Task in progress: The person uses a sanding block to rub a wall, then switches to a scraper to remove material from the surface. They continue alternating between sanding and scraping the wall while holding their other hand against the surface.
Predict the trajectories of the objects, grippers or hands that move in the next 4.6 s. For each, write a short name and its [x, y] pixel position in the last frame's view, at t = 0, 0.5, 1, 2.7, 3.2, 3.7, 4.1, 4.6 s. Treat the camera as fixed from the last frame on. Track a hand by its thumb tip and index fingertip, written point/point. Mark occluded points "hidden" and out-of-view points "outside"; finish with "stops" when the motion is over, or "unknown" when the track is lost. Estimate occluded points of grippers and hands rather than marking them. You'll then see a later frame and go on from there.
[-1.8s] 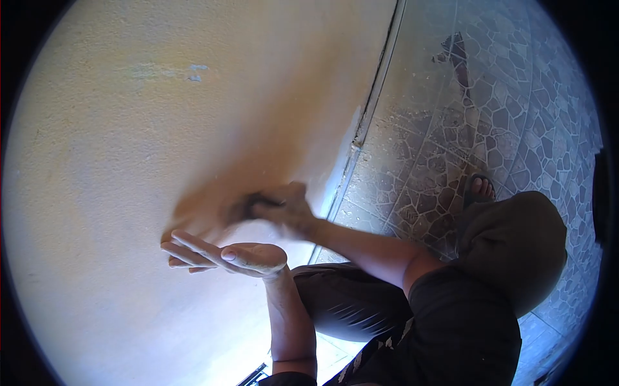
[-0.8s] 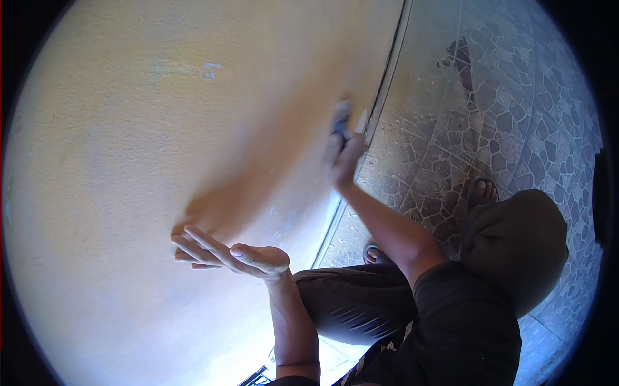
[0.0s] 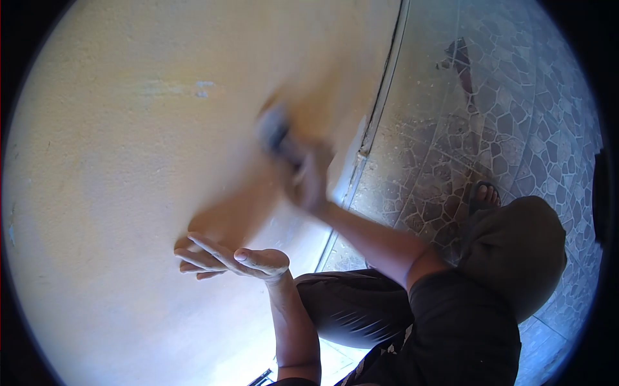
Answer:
black-handled paintbrush: [279, 136] [323, 84] [343, 79] [312, 134] [344, 123] [353, 158] [352, 131] [360, 121]
left hand: [234, 254]/[189, 235] [231, 265]/[189, 242] [231, 267]/[188, 246] [236, 255]/[190, 231] [240, 246]/[193, 226] [237, 251]/[191, 228] [237, 256]/[191, 231] [230, 264]/[184, 243]
right hand: [286, 151]/[293, 139] [308, 122]/[316, 121] [312, 108]/[316, 102] [316, 143]/[313, 148] [336, 140]/[340, 137] [342, 163]/[349, 164] [337, 149]/[342, 147] [340, 125]/[344, 122]

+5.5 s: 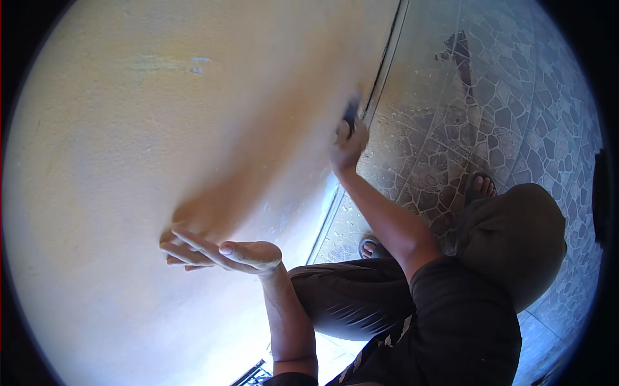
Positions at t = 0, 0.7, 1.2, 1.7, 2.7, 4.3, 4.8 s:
black-handled paintbrush: [351, 113] [218, 200] [302, 141] [311, 148] [346, 141] [248, 180] [278, 163]
right hand: [341, 123]/[343, 121] [241, 194]/[237, 177] [300, 154]/[305, 142] [306, 158]/[307, 150] [329, 151]/[340, 147] [276, 181]/[277, 169] [300, 164]/[299, 162]

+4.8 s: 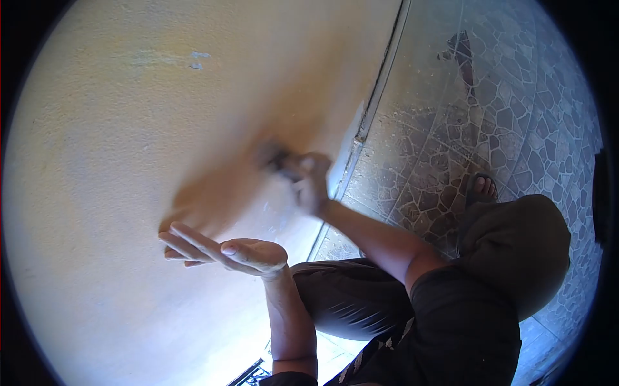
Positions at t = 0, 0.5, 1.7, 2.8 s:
black-handled paintbrush: [279, 160] [324, 149] [263, 200] [356, 120]
left hand: [223, 252]/[176, 226] [234, 244]/[182, 222] [230, 259]/[181, 227] [225, 241]/[176, 214]
right hand: [301, 161]/[300, 159] [318, 166]/[321, 161] [282, 206]/[281, 193] [335, 131]/[340, 132]

